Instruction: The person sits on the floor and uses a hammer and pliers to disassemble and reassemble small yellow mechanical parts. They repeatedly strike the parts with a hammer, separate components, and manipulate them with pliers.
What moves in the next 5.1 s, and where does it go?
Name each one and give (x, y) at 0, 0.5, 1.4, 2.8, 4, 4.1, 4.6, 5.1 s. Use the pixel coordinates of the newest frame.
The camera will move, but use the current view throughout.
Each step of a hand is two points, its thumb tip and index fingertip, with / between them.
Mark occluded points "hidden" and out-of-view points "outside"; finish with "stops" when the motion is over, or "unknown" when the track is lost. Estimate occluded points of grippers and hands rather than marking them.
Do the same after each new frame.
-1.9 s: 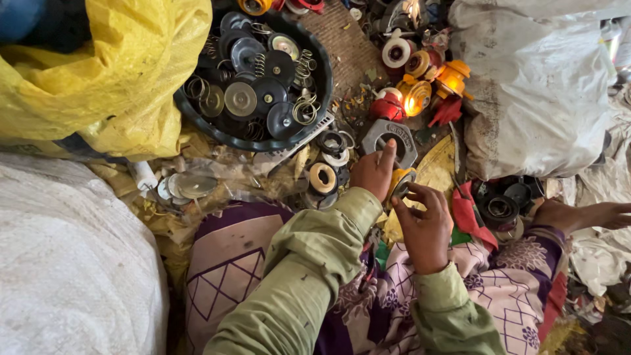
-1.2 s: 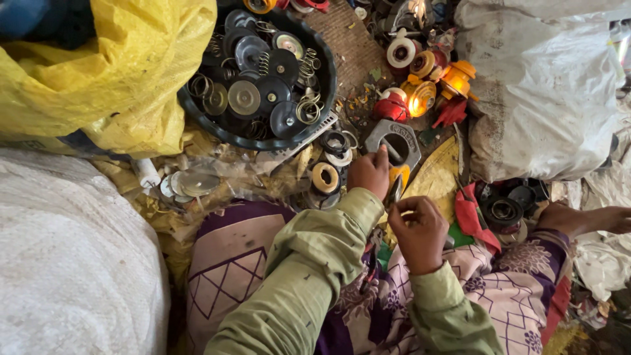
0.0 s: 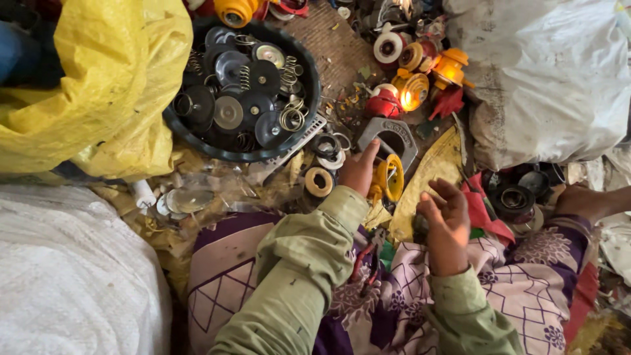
yellow plastic regulator body: (389, 178) (400, 193) (408, 197) (383, 187) (394, 193) (395, 189) (396, 199) (395, 188)
left hand: (377, 141)/(375, 164) (401, 162)/(391, 172) (381, 164)/(379, 170) (376, 155)/(378, 167) (391, 163)/(378, 177) (389, 155)/(390, 165) (401, 171)/(400, 180) (387, 161)/(395, 164)
right hand: (426, 198)/(437, 183) (422, 206)/(407, 197) (433, 209)/(424, 197) (381, 211)/(380, 226) (392, 220)/(394, 219) (400, 215)/(391, 219) (398, 223)/(390, 231) (409, 211)/(385, 219)

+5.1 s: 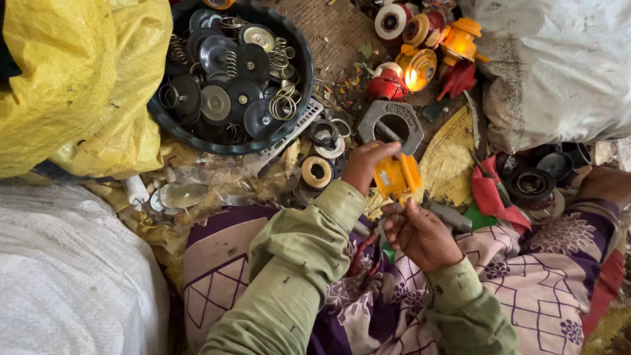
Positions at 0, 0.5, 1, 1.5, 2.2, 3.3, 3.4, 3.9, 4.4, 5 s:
yellow plastic regulator body: (397, 176) (401, 180) (394, 176) (398, 184) (403, 188) (410, 205) (410, 210) (399, 158) stops
dark steel hammer: (449, 221) (449, 221) (449, 221) (449, 221) (449, 221) (449, 221) (449, 221) (467, 239) (466, 243) (488, 224)
left hand: (389, 147)/(399, 150) (396, 151)/(398, 153) (389, 148)/(387, 149) (402, 156)/(404, 157) (404, 160)/(405, 162) (410, 196)/(412, 187) (411, 207)/(406, 188) (401, 174)/(398, 136) (394, 178)/(396, 129) (393, 176)/(390, 130)
right hand: (412, 200)/(387, 208) (397, 203)/(388, 220) (391, 211)/(395, 212) (398, 210)/(393, 217) (407, 209)/(385, 215) (446, 222)/(455, 209) (454, 233)/(461, 229) (416, 264)/(444, 236) (454, 247)/(433, 245) (455, 256)/(480, 220)

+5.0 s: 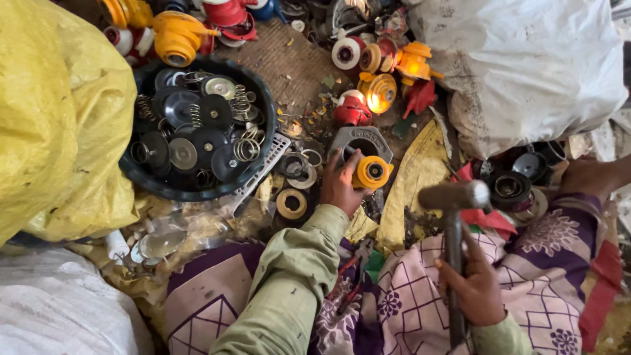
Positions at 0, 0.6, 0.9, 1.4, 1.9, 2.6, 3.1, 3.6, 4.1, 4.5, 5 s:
yellow plastic regulator body: (372, 173) (368, 172) (372, 173) (371, 168) (373, 172) (370, 170) (401, 200) (432, 242) stops
dark steel hammer: (453, 235) (390, 207) (565, 219) (407, 192) (497, 193) (435, 245) (414, 256) stops
small yellow plastic fragment: hidden hidden hidden hidden hidden hidden (384, 174) (384, 180) (249, 88) stops
small yellow plastic fragment: hidden hidden hidden hidden hidden hidden (342, 172) (342, 172) (344, 172) (345, 171) (390, 189)
left hand: (371, 193)/(360, 150) (373, 191)/(359, 150) (374, 190)/(357, 147) (377, 188)/(359, 149) (374, 189)/(359, 151) (370, 189)/(361, 151) (399, 210)/(397, 198) (384, 194)/(392, 172) (368, 165)/(369, 162) (349, 176)/(330, 171) (383, 193)/(382, 197)
right hand: (439, 265)/(459, 226) (388, 234)/(394, 243) (502, 239)/(494, 238) (411, 212)/(409, 232) (485, 200)/(469, 199) (421, 253)/(426, 272) (435, 232)/(428, 230) (447, 230)/(428, 229) stops

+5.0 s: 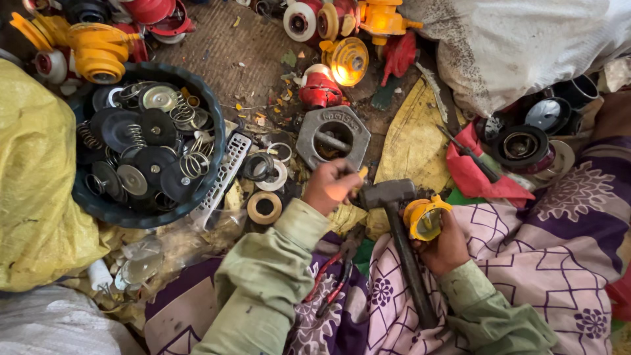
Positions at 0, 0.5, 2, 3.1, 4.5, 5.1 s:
yellow plastic regulator body: (426, 218) (426, 218) (412, 201) (382, 212) (408, 224) (369, 224)
left hand: (357, 178)/(358, 182) (361, 195)/(354, 191) outside (362, 200)/(362, 218) (362, 205)/(364, 206) (368, 211)/(362, 218)
right hand: (440, 205)/(417, 205) (441, 201)/(417, 203) (427, 190)/(413, 187) (390, 232)/(402, 214) (427, 214)/(393, 214) (371, 242)/(374, 209)

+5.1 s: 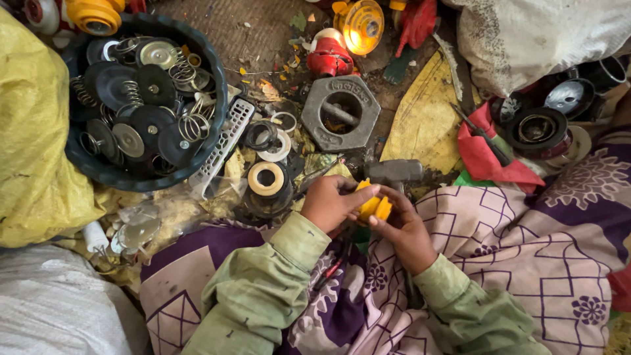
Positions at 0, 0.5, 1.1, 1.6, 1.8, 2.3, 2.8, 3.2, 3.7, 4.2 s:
yellow plastic regulator body: (373, 203) (358, 177) (332, 135) (336, 135) (338, 134) (336, 133) (337, 134) (338, 137) (332, 137) (326, 143)
dark steel hammer: (401, 197) (401, 197) (401, 197) (392, 225) (391, 229) (387, 211) (348, 187) (558, 308) (379, 187) (500, 188)
left hand: (373, 189)/(365, 196) (334, 158)/(344, 168) (324, 151)/(323, 162) (331, 152)/(313, 128) (347, 156)/(321, 109) (351, 157)/(327, 112) (350, 160)/(330, 114) (351, 161)/(328, 115) (350, 158)/(321, 111) (281, 126)/(294, 96)
right hand: (373, 221)/(379, 188) (384, 212)/(396, 173) (406, 203)/(409, 196) (402, 210)/(395, 207) (409, 209)/(391, 218) (400, 226)/(402, 217) (373, 198)/(383, 202) (502, 229)/(489, 221) (396, 192)/(396, 206) (460, 183)/(447, 180)

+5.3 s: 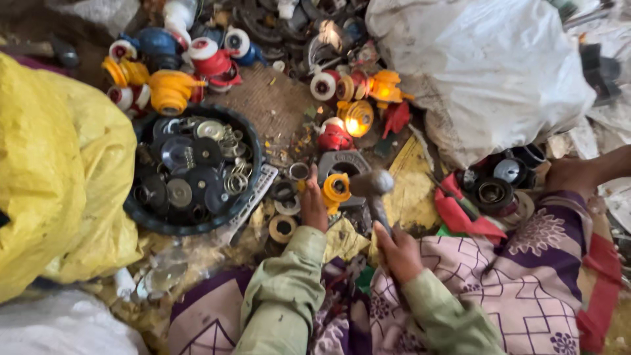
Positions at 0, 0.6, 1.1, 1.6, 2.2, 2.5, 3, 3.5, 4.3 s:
dark steel hammer: (378, 209) (364, 211) (508, 180) (369, 200) (364, 199) (410, 189) (453, 215) (421, 260) (411, 252)
round yellow plastic cap: hidden hidden hidden hidden hidden hidden (343, 185) (355, 189) (403, 217)
left hand: (310, 186)/(314, 168) (315, 187)/(321, 170) (315, 184)/(319, 169) (322, 185)/(320, 167) (321, 185)/(317, 167) (318, 185)/(318, 168) (358, 193)/(331, 168) (341, 177)/(323, 158) (314, 183)/(314, 168)
right hand: (377, 229)/(381, 248) (359, 230)/(372, 239) (489, 222)/(456, 229) (371, 217)/(373, 239) (358, 210)/(369, 226) (410, 204)/(402, 227) (454, 235)/(439, 255) (403, 271)/(406, 282) (396, 263)/(402, 277)

